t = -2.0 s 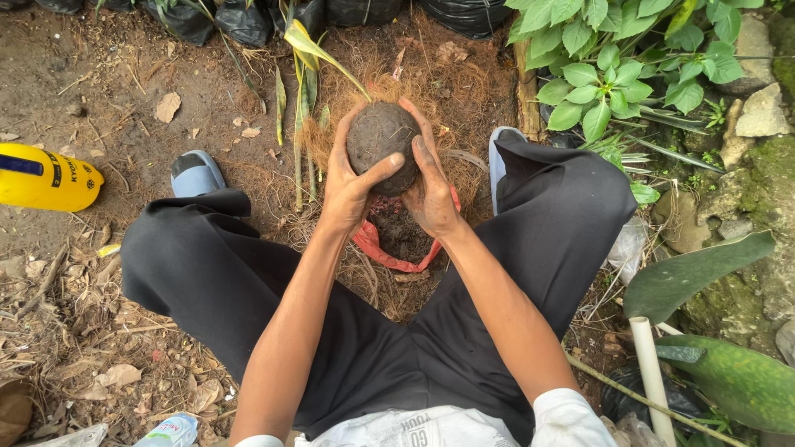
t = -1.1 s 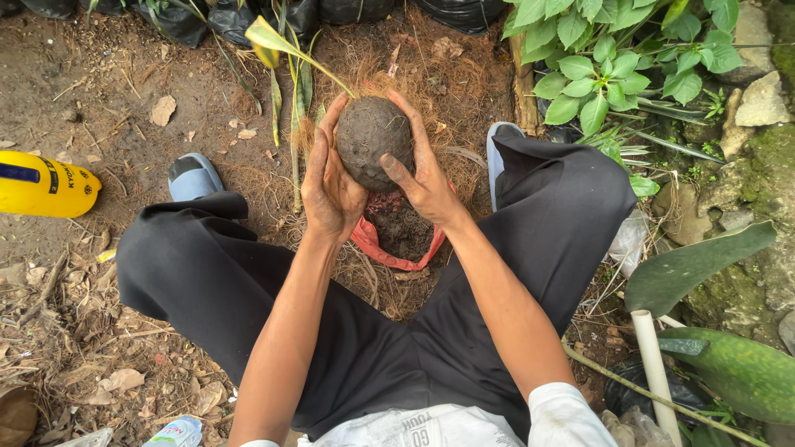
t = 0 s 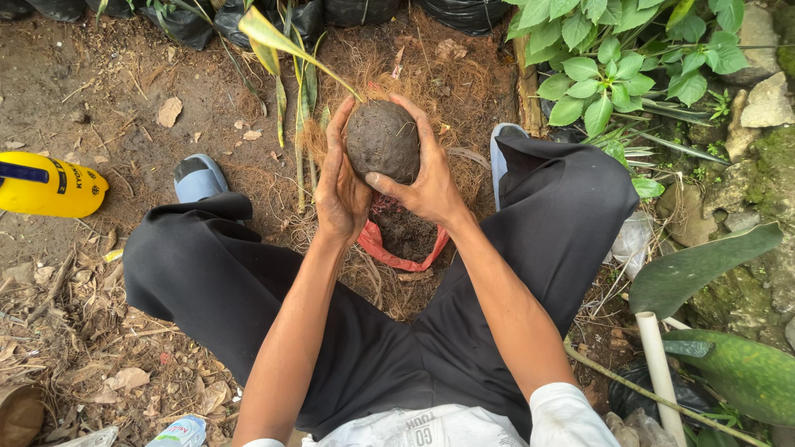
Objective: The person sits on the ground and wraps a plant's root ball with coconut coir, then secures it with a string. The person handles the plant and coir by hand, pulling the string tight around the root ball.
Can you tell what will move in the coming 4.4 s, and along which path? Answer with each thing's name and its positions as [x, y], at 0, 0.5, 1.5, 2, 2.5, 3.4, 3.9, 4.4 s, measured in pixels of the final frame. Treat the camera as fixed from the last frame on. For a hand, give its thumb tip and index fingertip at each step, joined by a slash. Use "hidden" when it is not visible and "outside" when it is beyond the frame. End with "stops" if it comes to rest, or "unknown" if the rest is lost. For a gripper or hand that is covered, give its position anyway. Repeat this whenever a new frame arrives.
soil root ball with yellow-green leaves: [381, 143] [384, 146] [384, 147] [388, 143] [391, 145] [392, 145] [395, 148] [403, 148]
left hand: [333, 141]/[347, 100] [341, 145]/[353, 101] [362, 167]/[349, 96] [375, 159]/[358, 94] [375, 164]/[359, 96] [369, 154]/[364, 96] [370, 163]/[368, 97] [386, 174]/[379, 104]
right hand: [367, 181]/[397, 97] [375, 173]/[402, 103] [411, 156]/[405, 102] [427, 155]/[414, 93] [392, 177]/[426, 97] [388, 176]/[418, 104] [385, 175]/[414, 102] [393, 169]/[417, 105]

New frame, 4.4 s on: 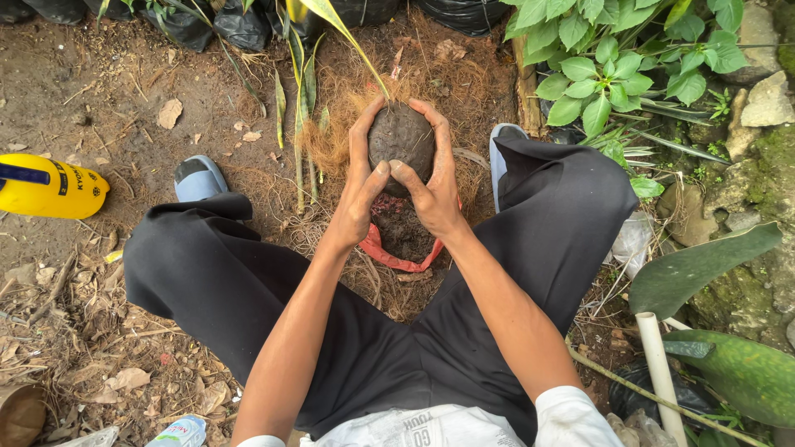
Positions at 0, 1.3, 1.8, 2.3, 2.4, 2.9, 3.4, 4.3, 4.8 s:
soil root ball with yellow-green leaves: [400, 147] [400, 158] [362, 160] [360, 164] [355, 162] [354, 163] [356, 165] stops
left hand: [383, 172]/[377, 103] [362, 156]/[377, 114] [321, 134]/[345, 120] [321, 132]/[349, 125] [314, 129]/[345, 123] [311, 127]/[351, 113] [314, 127]/[354, 112] [325, 129]/[355, 116] [325, 130]/[347, 122]
right hand: [390, 167]/[414, 104] [378, 167]/[406, 118] [369, 192]/[371, 114] [345, 220]/[366, 116] [350, 222]/[362, 123] [352, 216]/[355, 120] [358, 208]/[355, 124] [359, 200]/[366, 127] [359, 191]/[363, 127]

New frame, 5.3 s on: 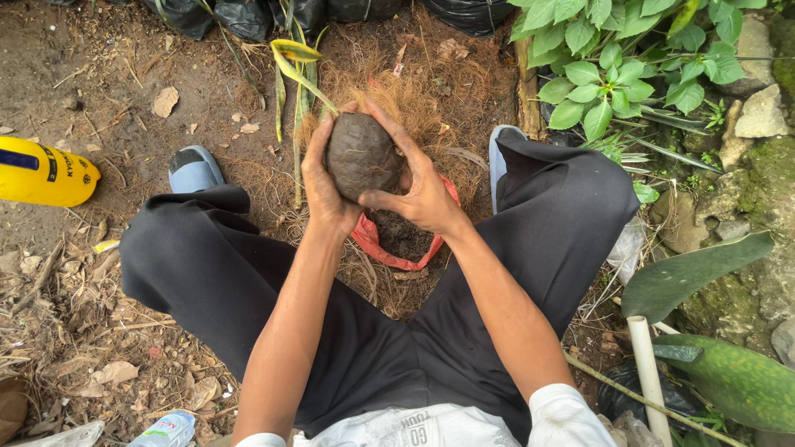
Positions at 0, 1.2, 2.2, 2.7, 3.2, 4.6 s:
soil root ball with yellow-green leaves: [361, 156] [358, 159] [356, 159] [356, 158] [364, 155] [381, 167]
left hand: [324, 125]/[349, 113] [326, 123]/[348, 120] [314, 124]/[343, 119] [313, 128]/[340, 122] [317, 130]/[347, 123] [346, 132]/[371, 125]
right hand: [358, 207]/[371, 109] [357, 207]/[369, 114] [363, 179]/[364, 114] [349, 200]/[361, 111] [391, 163]/[385, 106] [436, 152]/[397, 124]

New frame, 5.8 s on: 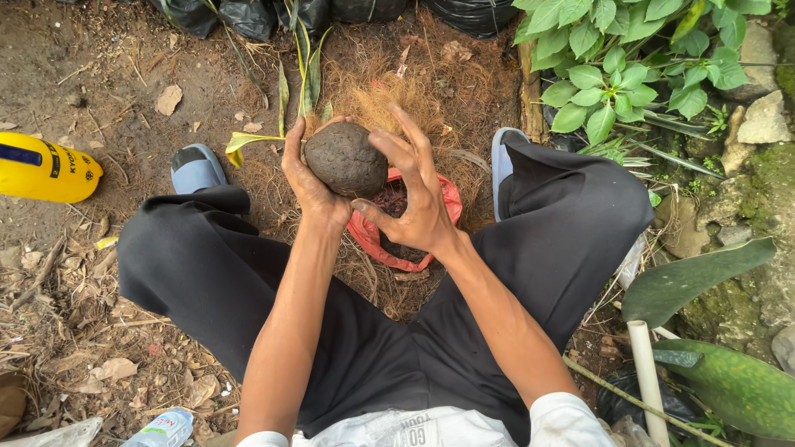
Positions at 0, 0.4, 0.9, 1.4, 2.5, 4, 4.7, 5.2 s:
right hand: [352, 206]/[378, 136] [355, 196]/[369, 160] [355, 196]/[371, 165] [355, 192]/[372, 160] [355, 190]/[382, 149] [360, 194]/[366, 162] [363, 198]/[369, 170] [364, 198]/[363, 164]

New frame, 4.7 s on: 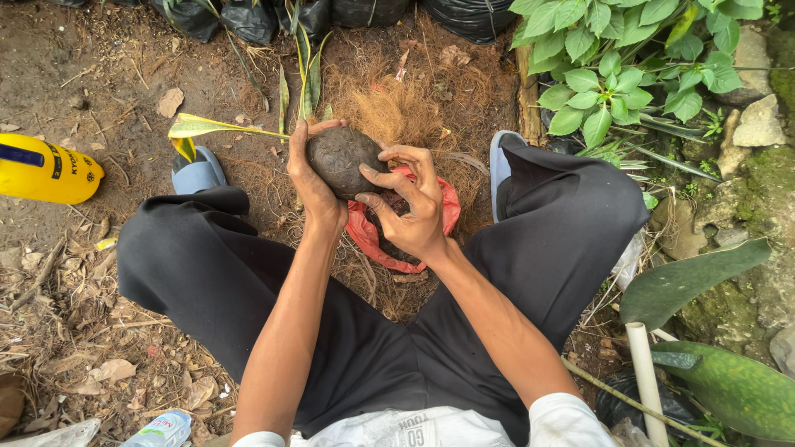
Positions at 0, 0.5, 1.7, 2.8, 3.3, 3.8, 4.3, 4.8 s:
soil root ball with yellow-green leaves: [347, 163] [345, 162] [351, 164] [350, 171] [346, 174] [361, 177] [398, 167] [391, 174]
left hand: [295, 127]/[335, 126] [294, 126]/[334, 125] [322, 119]/[344, 125] [324, 124]/[348, 130] [296, 119]/[342, 135] [313, 127]/[347, 120] [396, 172]/[377, 122] [379, 169]/[378, 135]
right hand: [359, 199]/[365, 172] [361, 200]/[359, 166] [359, 212]/[359, 166] [356, 217]/[373, 151] [354, 223]/[372, 146] [370, 179]/[363, 131] [422, 155]/[408, 115] [411, 163]/[401, 130]

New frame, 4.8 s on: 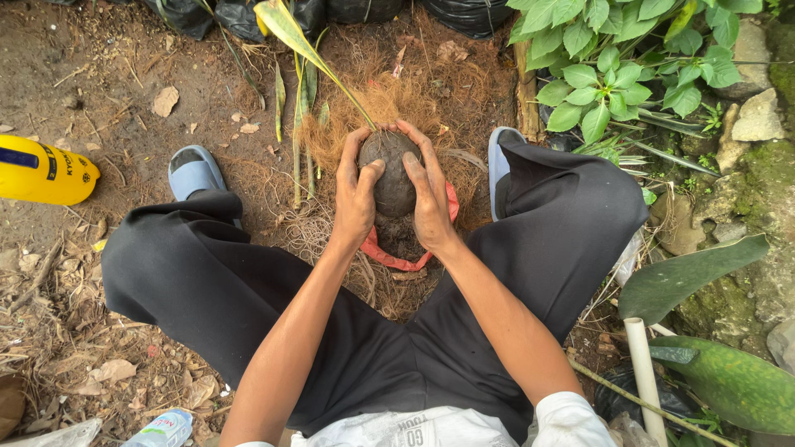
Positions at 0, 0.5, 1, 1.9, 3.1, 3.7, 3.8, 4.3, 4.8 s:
soil root ball with yellow-green leaves: [390, 171] [410, 170] [385, 195] [431, 105] [360, 115] [307, 87] [306, 85] [312, 75] [301, 88]
clump of brown coconut coir: [354, 118] [354, 118] [354, 118] [354, 118] [283, 71] [261, 50] [254, 47] [254, 69] [283, 107]
left hand: [379, 166]/[377, 132] [396, 154]/[391, 126] [348, 168]/[379, 157] [290, 109]/[301, 114] [263, 100]/[265, 100] [256, 90]/[264, 81] [248, 89]/[254, 75] [239, 99]/[247, 96] [272, 97]/[273, 95]
right hand: [410, 160]/[401, 126] [437, 142]/[412, 128] [399, 167]/[384, 162] [460, 77]/[438, 78] [372, 84]/[368, 88] [295, 53]/[314, 63] [292, 56]/[314, 64] [289, 70]/[318, 42] [277, 86]/[293, 64]

